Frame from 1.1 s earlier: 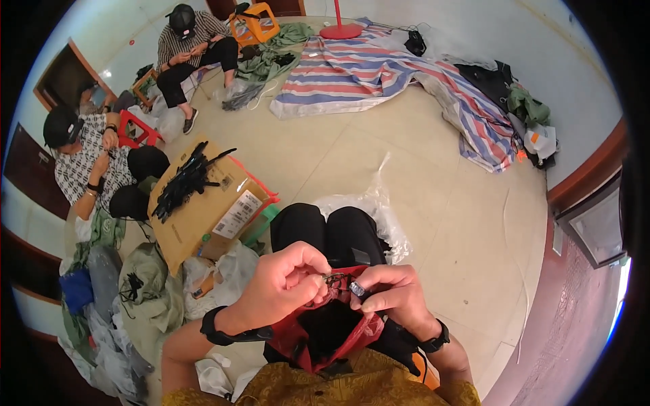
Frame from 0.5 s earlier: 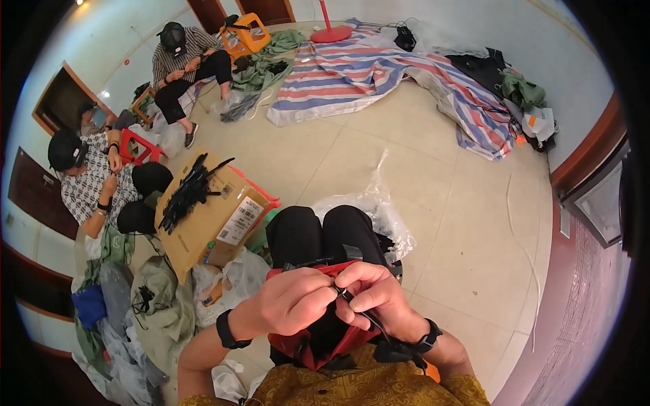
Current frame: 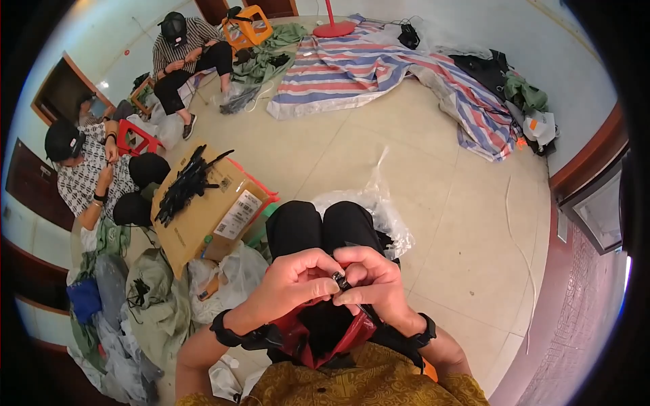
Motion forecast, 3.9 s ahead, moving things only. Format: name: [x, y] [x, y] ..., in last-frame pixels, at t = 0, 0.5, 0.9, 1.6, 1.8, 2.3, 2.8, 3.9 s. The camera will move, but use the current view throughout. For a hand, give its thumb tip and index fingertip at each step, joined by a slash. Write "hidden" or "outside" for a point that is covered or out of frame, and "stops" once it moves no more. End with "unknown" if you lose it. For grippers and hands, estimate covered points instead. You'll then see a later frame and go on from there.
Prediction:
black strap: [343, 285] [341, 287] [340, 296] [335, 295] [331, 291] [342, 292] [352, 292] [359, 316]
small metal buckle ring: [336, 277] [337, 284] [343, 296] [350, 298] hidden hidden hidden hidden
left hand: [334, 285]/[339, 273] [334, 291]/[340, 277] [336, 308]/[342, 285] [350, 308]/[356, 285] [340, 303]/[343, 283] [341, 293]/[348, 273] [346, 294]/[346, 282] [354, 325]/[345, 314]
right hand: [341, 299]/[334, 254] [344, 301]/[328, 252] [349, 308]/[349, 306] [351, 302]/[345, 300] [345, 298]/[345, 278] [345, 295]/[351, 284] [352, 296]/[367, 290] [359, 320]/[382, 309]

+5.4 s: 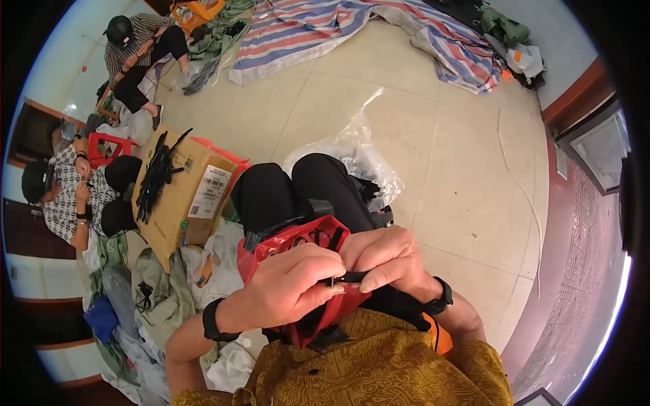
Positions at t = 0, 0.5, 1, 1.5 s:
black strap: [352, 277] [356, 275] [358, 273] [365, 286]
small metal buckle ring: [331, 281] [332, 273] [349, 277] [354, 292]
left hand: [339, 288]/[339, 270] [343, 286]/[338, 263] [349, 280]/[360, 265] [358, 289]/[365, 278]
right hand: [363, 292]/[360, 283] [374, 295]/[365, 283] [360, 279]/[380, 265] [372, 302]/[384, 283]

